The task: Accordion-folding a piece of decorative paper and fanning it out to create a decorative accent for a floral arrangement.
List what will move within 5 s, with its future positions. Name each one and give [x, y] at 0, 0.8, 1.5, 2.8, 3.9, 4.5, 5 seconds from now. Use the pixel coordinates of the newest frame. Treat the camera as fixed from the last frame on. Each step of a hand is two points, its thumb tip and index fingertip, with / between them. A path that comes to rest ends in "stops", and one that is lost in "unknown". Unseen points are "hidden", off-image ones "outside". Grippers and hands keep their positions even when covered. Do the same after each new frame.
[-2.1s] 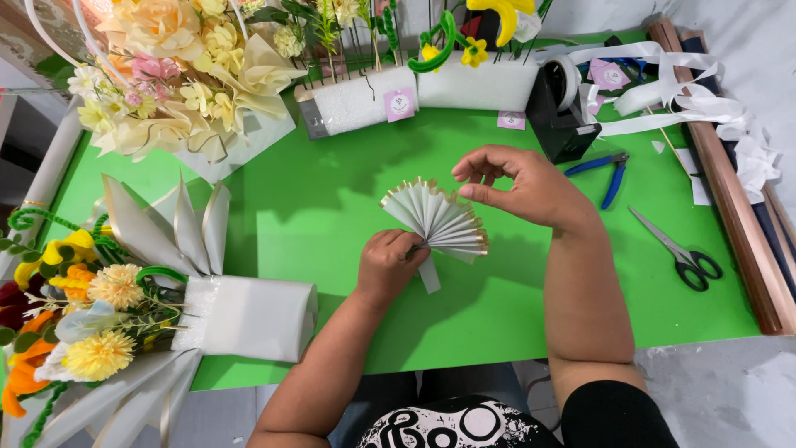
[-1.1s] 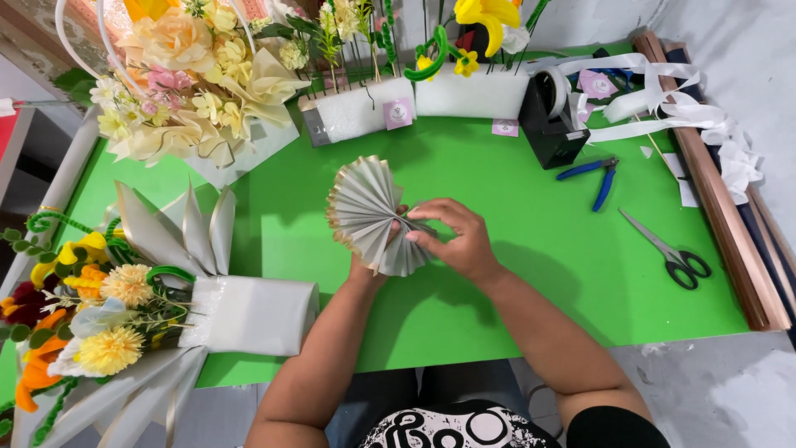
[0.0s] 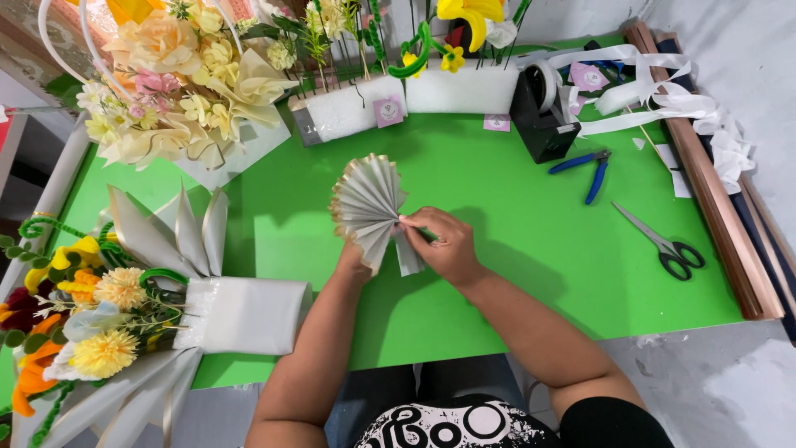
pleated white paper fan with gold edge: [373, 215] [378, 209] [379, 211] [385, 212] [392, 213] stops
strip of clear tape: hidden hidden hidden hidden [563, 93] [572, 124] [569, 128]
left hand: [384, 221]/[385, 209] [386, 218]/[401, 220] [384, 223]/[396, 227] [393, 220]/[398, 224] stops
right hand: [404, 227]/[402, 224] [392, 235]/[392, 236] [390, 237]/[391, 234] [495, 150]/[495, 144] [560, 94]/[568, 83] [583, 128]/[594, 134] [566, 135]/[579, 134]

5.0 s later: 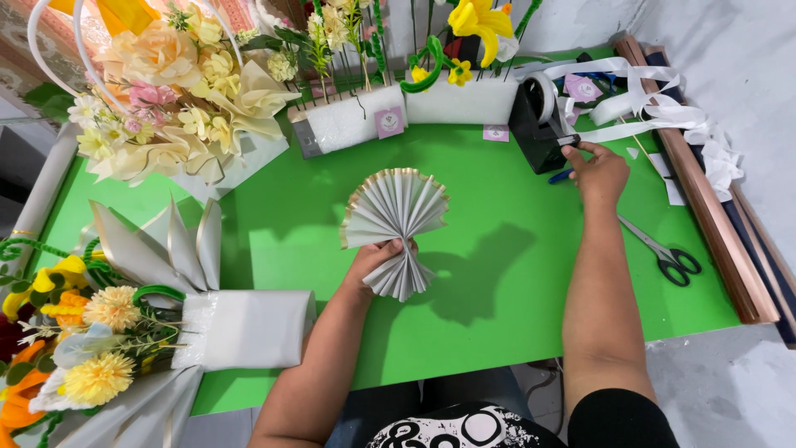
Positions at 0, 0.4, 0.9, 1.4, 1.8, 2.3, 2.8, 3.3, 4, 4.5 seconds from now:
pleated white paper fan with gold edge: [398, 227] [401, 228] [409, 230] [418, 238] [421, 241] [426, 250] [414, 240] [401, 234] stops
strip of clear tape: [568, 139] [566, 141] [502, 188] [431, 251] [432, 251] hidden hidden hidden hidden hidden
left hand: [403, 236]/[408, 236] [406, 237]/[409, 233] [419, 241]/[412, 233] [422, 245]/[416, 243] [424, 249]/[418, 248] [430, 266]/[420, 261] [421, 253]/[407, 252] [411, 243]/[408, 243] [377, 293]/[374, 280] [370, 319]/[368, 295]
right hand: [566, 147]/[578, 146] [567, 148]/[578, 146] [505, 183]/[512, 181] [431, 251]/[453, 247] [431, 251]/[454, 248] [442, 261]/[458, 255] [433, 252]/[442, 247] [427, 244]/[424, 235] [409, 248]/[413, 243] [413, 254]/[418, 238]

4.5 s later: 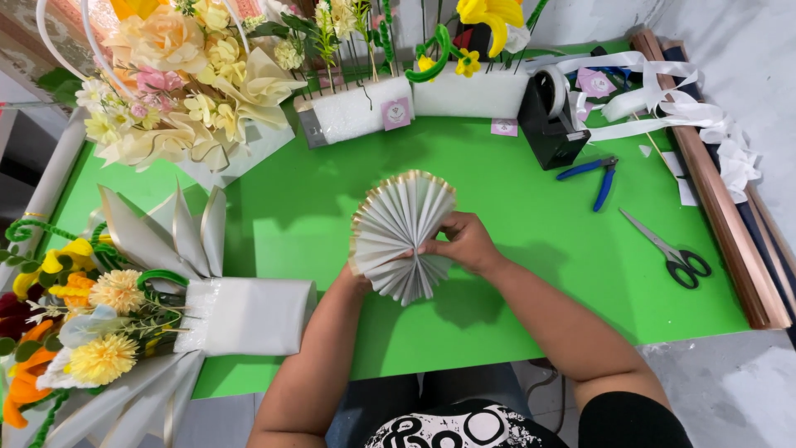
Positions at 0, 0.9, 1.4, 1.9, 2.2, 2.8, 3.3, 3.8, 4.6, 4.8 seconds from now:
pleated white paper fan with gold edge: [403, 233] [418, 243] [432, 223] [430, 223] [426, 228] [413, 225] [397, 224] [398, 228] [404, 228] [408, 231]
left hand: [372, 314]/[371, 290] [420, 268]/[415, 231] [418, 239]/[417, 228] [420, 238]/[417, 230] [421, 239]/[421, 235] [391, 245]/[393, 230] [415, 236]/[408, 220] [416, 223]/[419, 218] stops
right hand: [417, 252]/[423, 235] [423, 251]/[429, 234] [426, 240]/[433, 231] [434, 233]/[440, 226] [431, 239]/[437, 233] [437, 243]/[432, 233] [429, 231]/[428, 225] [425, 240]/[430, 229] [420, 244]/[423, 232] [424, 249]/[420, 221]

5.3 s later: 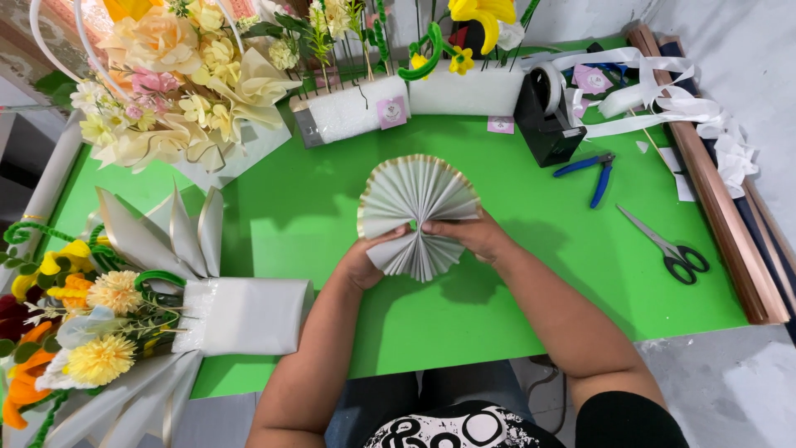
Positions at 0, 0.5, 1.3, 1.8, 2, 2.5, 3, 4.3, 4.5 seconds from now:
pleated white paper fan with gold edge: [419, 213] [429, 192] [419, 213] [408, 216] [400, 215] [393, 211] [394, 213] [406, 216] [410, 220]
left hand: [407, 226]/[413, 218] [409, 224]/[387, 210] [409, 223]/[406, 219] [400, 220]/[406, 219] [400, 226]/[398, 226] [396, 223]/[389, 217] [396, 228]/[390, 216] [395, 232]/[392, 228] [391, 224]/[391, 221]
right hand: [426, 236]/[432, 200] [428, 215]/[444, 184] [430, 228]/[432, 219] [423, 229]/[421, 217] [425, 224]/[424, 215] [421, 234]/[420, 222] [421, 226]/[419, 223] [414, 235]/[414, 216] [418, 244]/[421, 210]

